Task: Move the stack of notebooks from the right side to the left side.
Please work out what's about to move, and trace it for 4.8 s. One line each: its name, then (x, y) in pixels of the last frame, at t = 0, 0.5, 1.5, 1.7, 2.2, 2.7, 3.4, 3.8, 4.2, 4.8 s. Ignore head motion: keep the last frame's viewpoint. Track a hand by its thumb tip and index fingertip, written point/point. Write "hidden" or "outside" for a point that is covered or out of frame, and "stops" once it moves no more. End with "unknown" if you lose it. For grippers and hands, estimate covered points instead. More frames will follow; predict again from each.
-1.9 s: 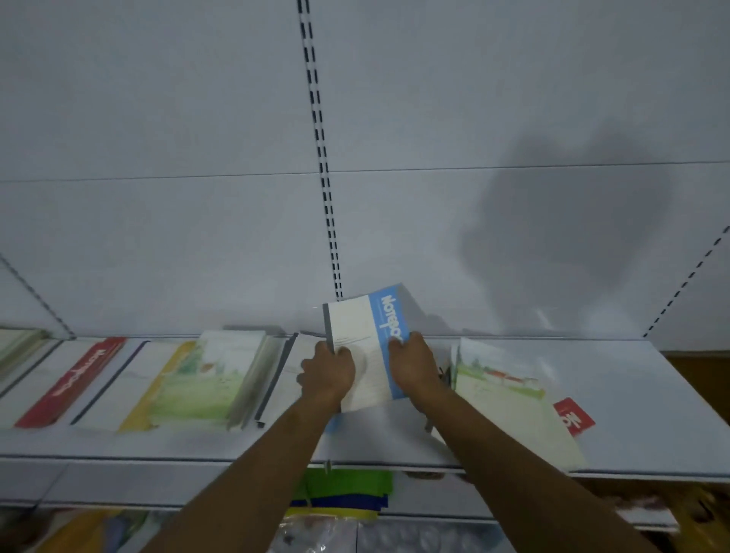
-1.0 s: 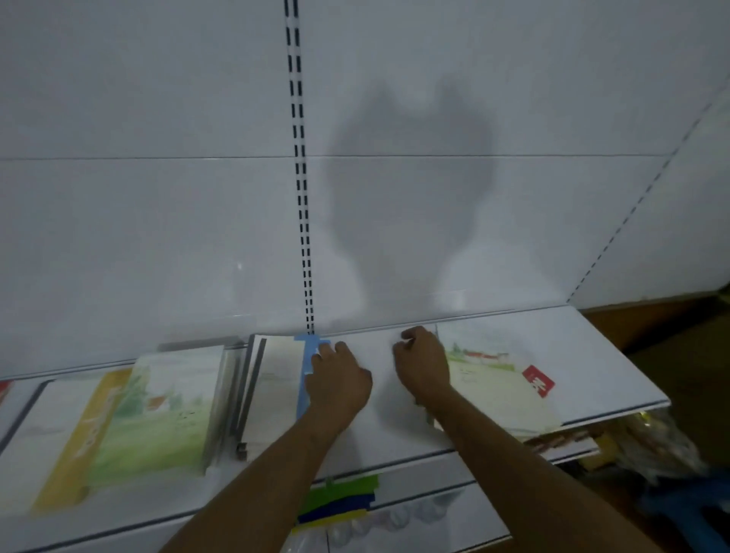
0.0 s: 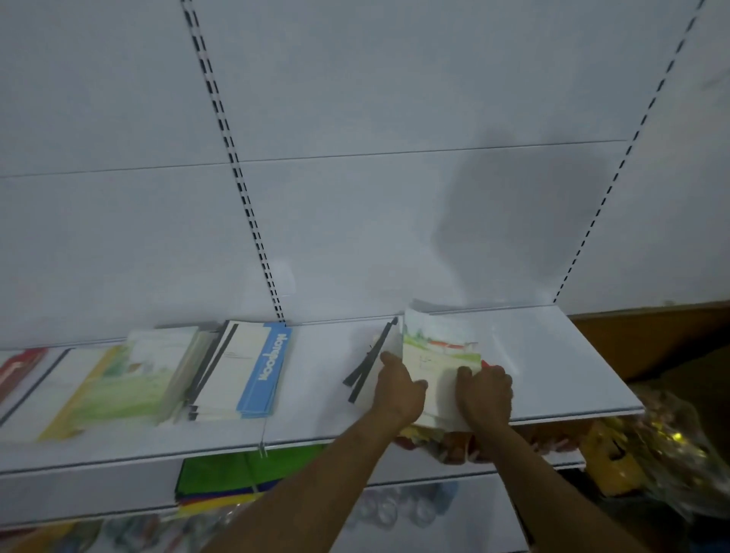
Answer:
notebooks with landscape cover: (441, 371) (265, 343) (152, 363) (130, 363) (136, 366) stops
white notebooks with yellow stripe: hidden (412, 376) (412, 376) (412, 376) (407, 374) (403, 359) outside outside outside outside
left hand: (420, 379)/(397, 359) (232, 360)/(218, 350) (110, 369)/(89, 357) (164, 340)/(155, 329) (367, 367)/(355, 372) (374, 355)/(369, 360) outside unknown
right hand: (468, 367)/(486, 372) (285, 343)/(302, 337) (146, 359)/(177, 350) (190, 337)/(203, 331) (418, 370)/(440, 372) (421, 347)/(439, 363) outside outside outside outside

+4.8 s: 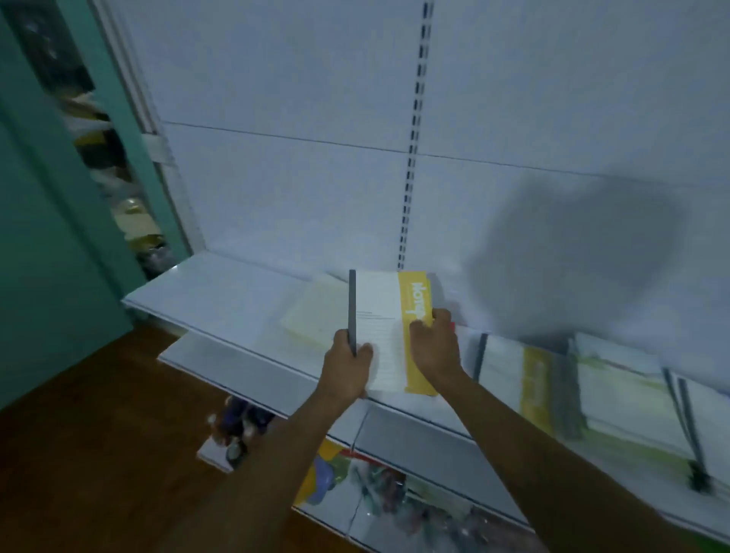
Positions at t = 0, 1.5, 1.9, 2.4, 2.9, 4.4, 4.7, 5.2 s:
white notebooks with yellow stripe: (391, 332) (508, 377) (551, 388) stops
left hand: (365, 343)/(358, 340) (497, 390)/(491, 368) (550, 350)/(542, 352) outside unknown
right hand: (419, 321)/(427, 315) (525, 386)/(527, 376) (583, 353)/(583, 349) outside unknown

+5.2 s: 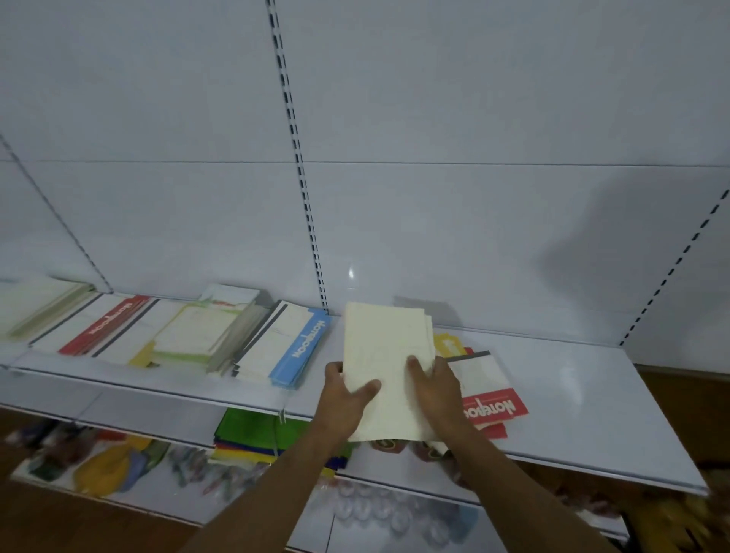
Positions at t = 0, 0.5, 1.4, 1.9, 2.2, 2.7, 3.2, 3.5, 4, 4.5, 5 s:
plain cream notebooks: (389, 371) (269, 346) outside outside outside outside (1, 292) (19, 301) (18, 302) (24, 298) (24, 298)
left hand: (378, 379)/(353, 367) (205, 352)/(222, 350) outside outside outside outside outside outside outside/(7, 287) outside/(10, 286) outside
right hand: (413, 354)/(422, 360) (285, 328)/(294, 327) outside outside outside outside (2, 280)/(26, 284) (12, 292)/(40, 290) (10, 290)/(27, 291) (2, 316)/(20, 319) outside

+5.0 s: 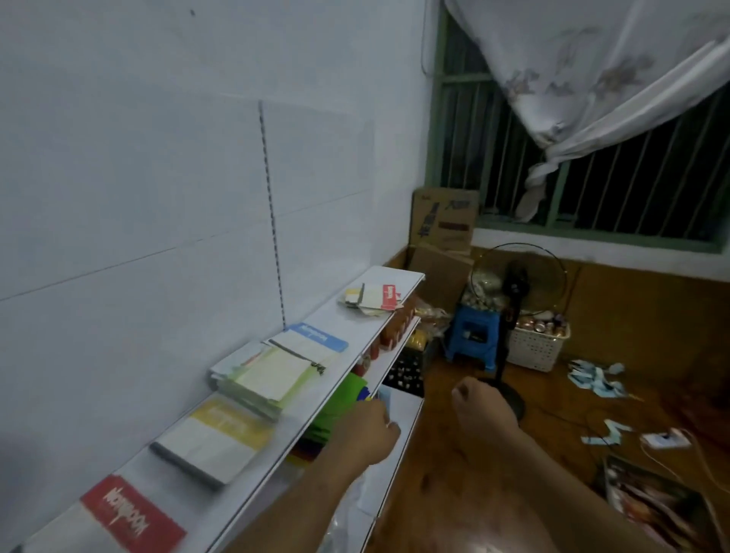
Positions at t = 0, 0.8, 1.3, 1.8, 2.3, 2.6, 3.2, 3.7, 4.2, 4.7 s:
white notebooks with red stripe: (379, 296) (379, 296) (379, 296) (385, 293) (386, 299) (388, 291) (353, 288) (364, 365) outside outside
left hand: (396, 421)/(385, 430) (473, 319)/(467, 326) (434, 293)/(428, 296) (384, 286)/(374, 286) (389, 296)/(368, 294) (386, 286)/(369, 284) (365, 289)/(355, 290) (390, 364)/(381, 372) outside outside
right hand: (455, 388)/(456, 399) (512, 310)/(513, 316) (465, 291)/(465, 295) (410, 285)/(411, 293) (395, 288)/(400, 295) (395, 285)/(398, 289) (359, 281)/(354, 277) (350, 351)/(336, 351) outside outside

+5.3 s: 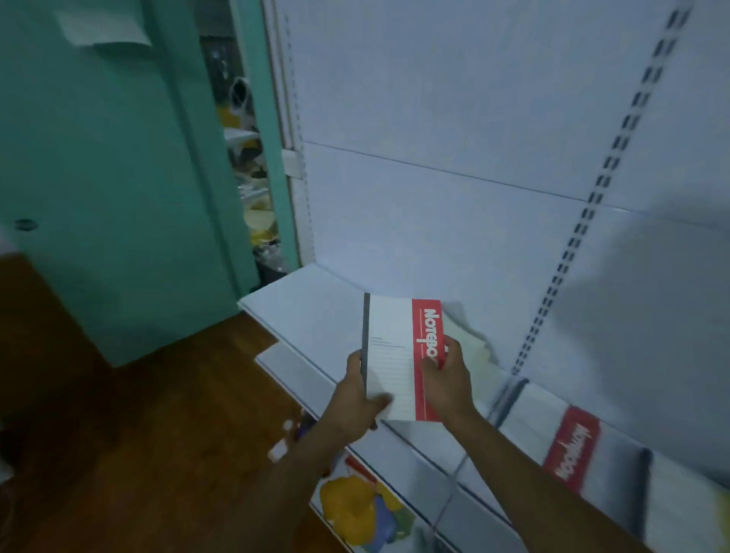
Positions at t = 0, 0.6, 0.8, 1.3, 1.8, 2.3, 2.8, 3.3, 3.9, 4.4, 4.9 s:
white notebooks with red stripe: (404, 357) (539, 441) (539, 444) (536, 445) (538, 437) stops
left hand: (394, 390)/(372, 349) (506, 427)/(501, 408) (506, 435)/(501, 409) (510, 428)/(516, 418) outside unknown
right hand: (423, 348)/(433, 336) (554, 439)/(567, 448) (553, 441)/(583, 444) (544, 455)/(569, 444) outside unknown

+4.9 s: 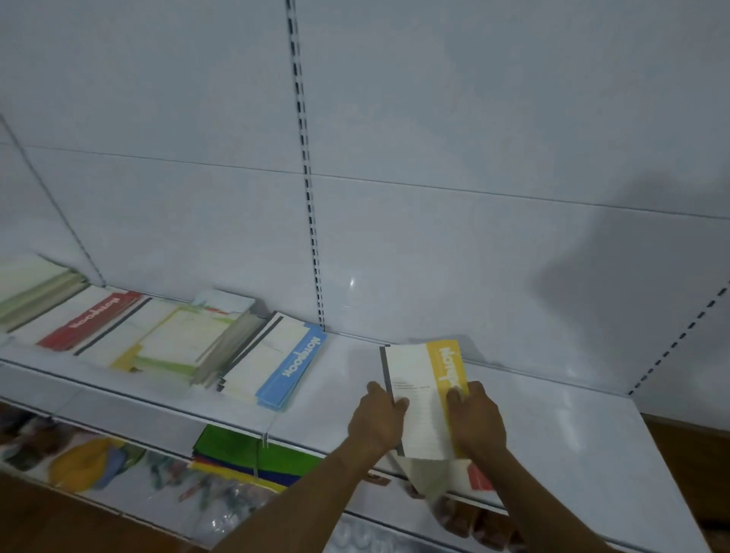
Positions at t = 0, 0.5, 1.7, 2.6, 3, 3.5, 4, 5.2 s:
white notebooks with yellow stripe: (427, 399) (191, 379) outside (97, 315) (103, 322) (101, 322) (86, 300) hidden
left hand: (402, 393)/(385, 395) (149, 384)/(146, 400) outside (85, 333)/(97, 311) (93, 345)/(107, 313) (97, 340)/(117, 323) (139, 355)/(151, 356) (445, 464)/(450, 451)
right hand: (455, 385)/(462, 393) (213, 359)/(226, 351) outside (117, 325)/(142, 316) (128, 326)/(145, 321) (117, 331)/(137, 329) (157, 360)/(165, 373) outside

